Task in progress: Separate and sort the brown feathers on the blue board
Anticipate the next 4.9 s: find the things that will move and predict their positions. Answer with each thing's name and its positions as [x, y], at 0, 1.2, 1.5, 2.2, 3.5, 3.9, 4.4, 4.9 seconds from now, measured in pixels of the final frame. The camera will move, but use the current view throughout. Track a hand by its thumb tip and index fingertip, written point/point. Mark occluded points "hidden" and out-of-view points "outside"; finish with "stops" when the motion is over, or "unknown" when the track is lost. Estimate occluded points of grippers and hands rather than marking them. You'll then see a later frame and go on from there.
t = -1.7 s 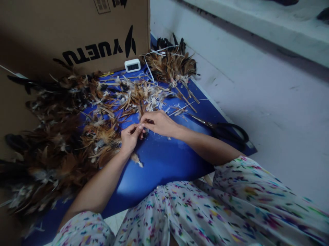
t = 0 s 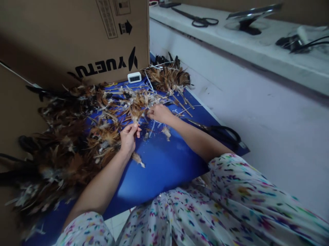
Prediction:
small bunch of brown feathers: [136, 114] [136, 115] [136, 114] [141, 116] [144, 122] [142, 125] [140, 125] [143, 126]
left hand: [138, 124]/[139, 126] [138, 124]/[139, 126] [139, 124]/[139, 126] [144, 128]/[142, 128] [147, 134]/[145, 133] [144, 134]/[142, 134] [142, 134]/[140, 134] [147, 136]/[144, 137]
right hand: [149, 115]/[151, 116] [156, 106]/[156, 100] [156, 112]/[155, 109] [153, 120]/[155, 117] [148, 128]/[149, 123] [148, 128]/[149, 124] [143, 133]/[143, 133] [147, 130]/[149, 133]

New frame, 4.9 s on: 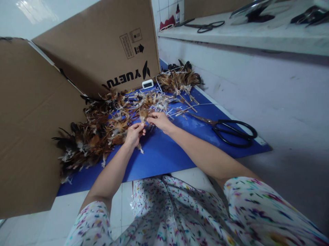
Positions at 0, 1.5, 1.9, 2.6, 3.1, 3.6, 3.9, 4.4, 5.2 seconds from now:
small bunch of brown feathers: [143, 115] [145, 117] [145, 117] [145, 117] [145, 117] [144, 116] [141, 114] [137, 114] [138, 115]
right hand: [147, 119]/[149, 122] [145, 122]/[145, 123] [146, 123]/[146, 123] [146, 123]/[146, 123] [145, 121]/[144, 121] [144, 122]/[144, 123] [157, 111]/[155, 110] [160, 115]/[160, 116] [162, 113]/[159, 111]

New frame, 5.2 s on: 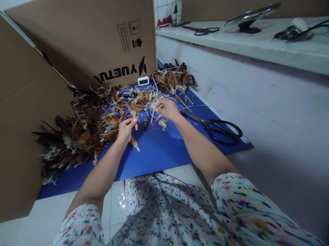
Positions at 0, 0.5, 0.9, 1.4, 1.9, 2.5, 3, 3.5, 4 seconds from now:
small bunch of brown feathers: [134, 111] [134, 111] [134, 111] [139, 111] [140, 111] [139, 111] [140, 112] [142, 112] [143, 112]
left hand: [138, 119]/[138, 121] [138, 119]/[138, 121] [139, 119]/[139, 121] [140, 120]/[140, 122] [139, 121]/[140, 123] [139, 121]/[139, 125] [143, 122]/[142, 124] stops
right hand: [158, 110]/[155, 109] [150, 115]/[150, 114] [147, 115]/[150, 114] [142, 119]/[144, 117] [142, 119]/[145, 118] [138, 120]/[143, 119] stops

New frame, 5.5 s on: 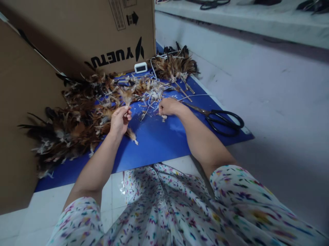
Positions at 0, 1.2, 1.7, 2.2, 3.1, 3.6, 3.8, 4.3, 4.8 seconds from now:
small bunch of brown feathers: [126, 98] [140, 103] [137, 103] [138, 103] [139, 103] [139, 103] [138, 103] [137, 102] [134, 101]
left hand: [129, 107]/[129, 108] [141, 113]/[141, 114] [137, 111]/[136, 112] [139, 112]/[138, 113] [140, 112]/[140, 114] [140, 112]/[140, 114] [140, 112]/[140, 114] [139, 111]/[138, 112] [136, 109]/[135, 111]
right hand: [162, 113]/[161, 114] [144, 109]/[145, 104] [146, 106]/[147, 103] [140, 110]/[144, 111] [142, 109]/[144, 109] [141, 109]/[142, 109] [140, 110]/[142, 110] [139, 109]/[142, 111] [162, 114]/[167, 112]

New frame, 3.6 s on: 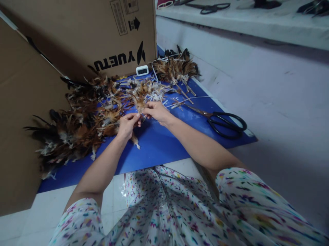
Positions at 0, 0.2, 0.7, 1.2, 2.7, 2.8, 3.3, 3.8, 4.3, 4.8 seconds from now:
small tan feather: hidden hidden hidden [164, 118] [147, 110] hidden hidden hidden hidden hidden
right hand: [142, 112]/[144, 112] [142, 112]/[144, 112] [140, 112]/[143, 113] [163, 116]/[169, 114] [149, 115]/[150, 111] [149, 114]/[150, 111] [144, 116]/[147, 116] [144, 114]/[144, 115] [146, 108]/[147, 109] [145, 111]/[145, 111]

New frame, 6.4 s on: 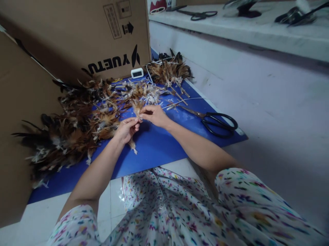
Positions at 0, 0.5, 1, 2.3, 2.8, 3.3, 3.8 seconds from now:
small bunch of brown feathers: [138, 109] [132, 106] [131, 107] [129, 107] [122, 103] [112, 101] [116, 103]
brown feather tuft with white base: [132, 146] [132, 146] [132, 146] [132, 146] [132, 146] [131, 129] hidden
left hand: [140, 120]/[140, 121] [135, 117]/[134, 117] [133, 116]/[134, 117] [131, 115]/[132, 117] [126, 112]/[126, 114] [116, 110]/[117, 112] [120, 111]/[121, 113]
right hand: [140, 116]/[139, 116] [165, 99]/[163, 99] unknown

